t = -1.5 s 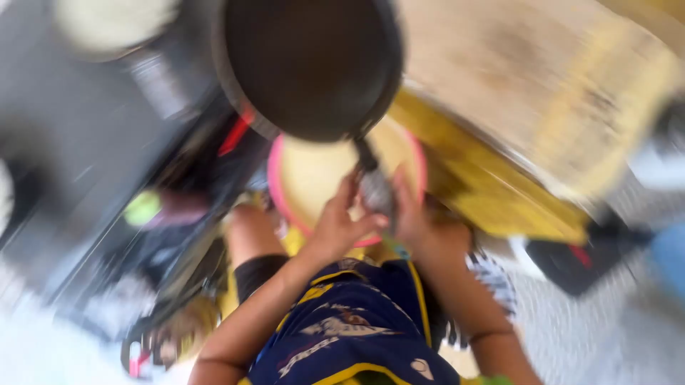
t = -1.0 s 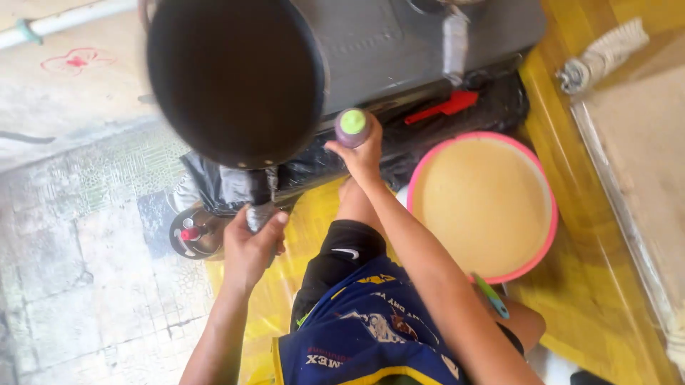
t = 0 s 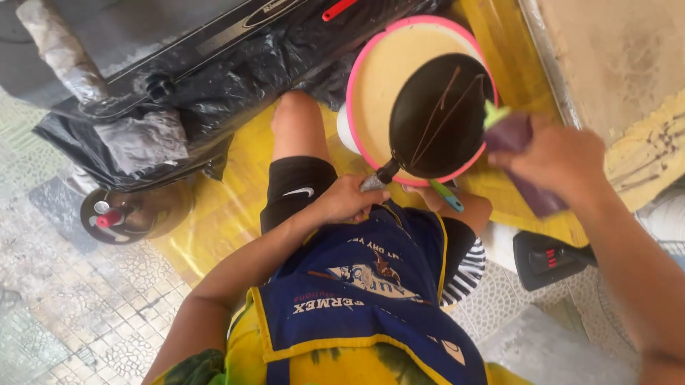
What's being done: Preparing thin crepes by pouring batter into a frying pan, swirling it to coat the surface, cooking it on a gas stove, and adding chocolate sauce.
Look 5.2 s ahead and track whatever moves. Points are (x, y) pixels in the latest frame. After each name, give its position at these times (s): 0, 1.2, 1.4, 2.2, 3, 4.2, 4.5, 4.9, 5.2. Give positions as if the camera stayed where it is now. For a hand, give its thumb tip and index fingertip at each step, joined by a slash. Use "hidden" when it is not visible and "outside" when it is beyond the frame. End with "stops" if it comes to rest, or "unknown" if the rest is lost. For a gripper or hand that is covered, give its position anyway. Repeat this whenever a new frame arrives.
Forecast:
black frying pan with wrapped handle: (441, 115) (340, 24) (390, 69) (420, 66) (419, 52) (477, 99) (485, 98) (438, 81) (462, 93)
purple squeeze bottle with green cap: (522, 158) (265, 49) stops
ladle with green handle: (445, 195) (440, 190) (439, 190) (506, 156) (525, 78) (549, 102) (559, 107) (483, 157) (459, 175)
left hand: (388, 195)/(375, 200) (324, 167)/(313, 169) (355, 173)/(336, 184) (367, 126)/(345, 128) (379, 118)/(376, 140) (425, 161)/(411, 171) (431, 164)/(417, 177) (393, 135)/(368, 126) (395, 138)/(379, 133)
right hand: (488, 153)/(524, 134) (386, 133)/(397, 121) (425, 190)/(431, 185) (560, 211)/(552, 183) (572, 170)/(585, 137) (567, 191)/(589, 168) (579, 195)/(599, 174) (514, 212)/(515, 192) (495, 218)/(488, 196)

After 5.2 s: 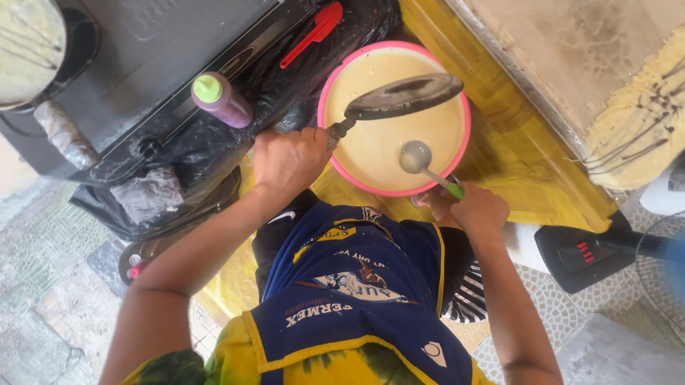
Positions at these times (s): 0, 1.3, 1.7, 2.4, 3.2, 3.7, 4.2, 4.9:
black frying pan with wrapped handle: (404, 96) (382, 108) (381, 103) (169, 11) (37, 49) (12, 54) stops
black frying pan with wrapped handle: (27, 48) (27, 48) (27, 48) outside (483, 71) outside outside outside
ladle with green handle: (431, 173) (427, 197) stops
left hand: (328, 147)/(312, 146) (317, 166)/(306, 173) (291, 176)/(291, 172) (122, 154)/(151, 165) (107, 168)/(56, 171) unknown
right hand: (466, 207)/(459, 187) (238, 229)/(238, 219) (135, 199)/(141, 168) outside (513, 191)/(478, 170) (679, 151)/outside (672, 147)/outside (422, 128)/(373, 144)

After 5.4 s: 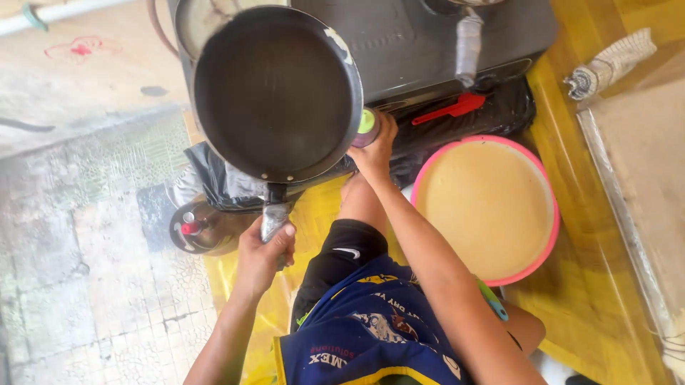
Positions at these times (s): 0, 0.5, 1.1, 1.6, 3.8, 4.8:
black frying pan with wrapped handle: (277, 94) (413, 161) (496, 223) (381, 97) outside (323, 65)
purple squeeze bottle with green cap: (366, 127) (492, 239) (573, 285) (500, 163) (367, 128) (367, 128)
red spatula: (451, 109) (451, 109) (451, 109) (451, 109) outside (446, 117)
left hand: (295, 226)/(290, 229) (368, 238)/(356, 249) (431, 270)/(421, 275) (353, 202)/(342, 211) outside/(500, 384) (325, 223)/(322, 231)
right hand: (338, 142)/(377, 111) (439, 243)/(481, 211) (534, 273)/(575, 267) (476, 171)/(500, 145) outside (428, 124)/(446, 115)

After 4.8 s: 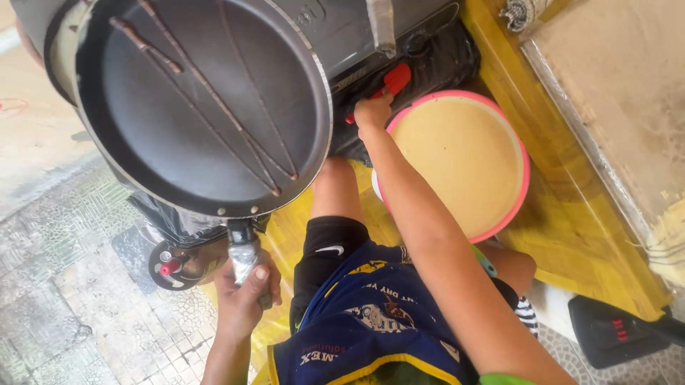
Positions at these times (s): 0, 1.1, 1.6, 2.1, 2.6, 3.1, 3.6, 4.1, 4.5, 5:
black frying pan with wrapped handle: (203, 102) (454, 171) (498, 175) (497, 151) (524, 141) (529, 199) (551, 192) (503, 178) (526, 188) (490, 162)
ladle with green handle: (485, 264) (538, 202) (528, 197) (548, 156) (523, 179) (532, 174) (555, 171) (518, 210) (486, 228) (477, 243)
left hand: (266, 267)/(271, 271) (393, 214)/(366, 219) (430, 194)/(413, 211) (420, 188)/(411, 205) (455, 199)/(446, 218) (450, 215)/(430, 227) (455, 230)/(440, 241) (415, 210)/(387, 200) (419, 203)/(394, 198) (401, 194)/(385, 189)
right hand: (368, 103)/(385, 86) (594, 243)/(588, 245) (592, 264)/(595, 242) (609, 238)/(623, 215) (585, 264)/(603, 241) (571, 245)/(585, 229) (595, 257)/(615, 237) (549, 268)/(558, 256) (521, 266)/(514, 254) (473, 253)/(485, 249)

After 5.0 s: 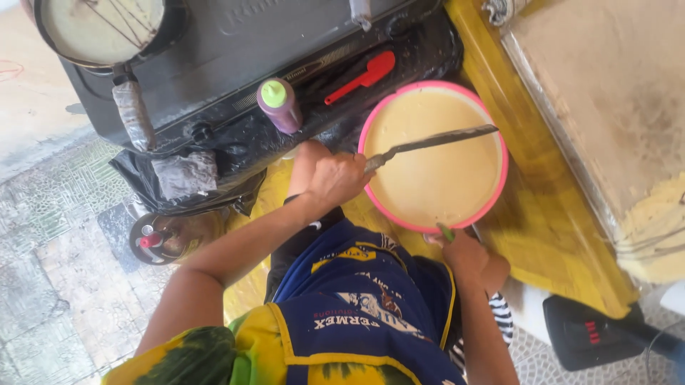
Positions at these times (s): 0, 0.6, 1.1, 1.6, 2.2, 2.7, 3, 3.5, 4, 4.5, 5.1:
black frying pan with wrapped handle: (444, 138) (409, 145) (425, 41) outside hidden hidden hidden outside stops
black frying pan with wrapped handle: (361, 13) outside outside (558, 16) outside outside outside (487, 45) (129, 75) (361, 128) (432, 161)
purple squeeze bottle with green cap: (279, 105) (279, 105) (279, 105) (279, 105) (279, 105) (279, 105) (279, 105) (279, 105) (289, 97) (431, 189) (495, 212)
ladle with green handle: (445, 232) (457, 239) stops
left hand: (370, 174)/(355, 168) (389, 203)/(373, 216) (386, 130)/(374, 158) outside (382, 84)/(403, 111) (408, 164)/(414, 187) (422, 181)/(426, 201) (504, 218)/(491, 174) (226, 221)/(213, 209) (322, 213)/(313, 227) (379, 226)/(370, 236)
right hand: (434, 234)/(448, 233) outside outside (566, 148)/(535, 133) (682, 256)/(679, 262) outside outside (498, 192)/(483, 185) (266, 123)/(304, 79) (389, 198)/(421, 162) (461, 222)/(489, 200)

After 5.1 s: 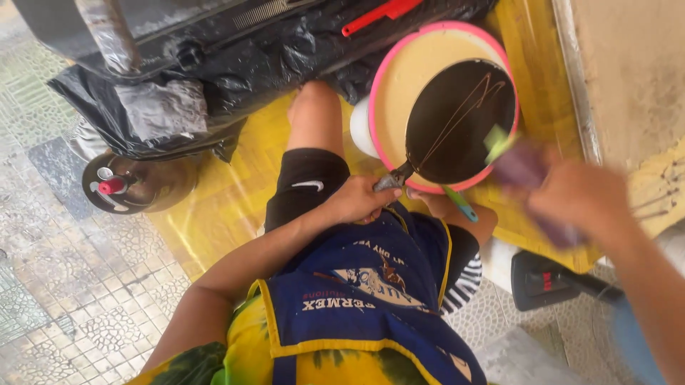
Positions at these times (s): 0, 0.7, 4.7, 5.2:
black frying pan with wrapped handle: (461, 122) outside hidden (519, 43)
purple squeeze bottle with green cap: (532, 184) (349, 41) (279, 44) (279, 44)
left hand: (400, 191)/(386, 200) (195, 155)/(189, 162) (129, 56)/(126, 63) (153, 87)/(186, 111)
right hand: (498, 193)/(524, 170) (323, 71)/(361, 15) (511, 200)/(509, 203) (509, 212)/(479, 194)

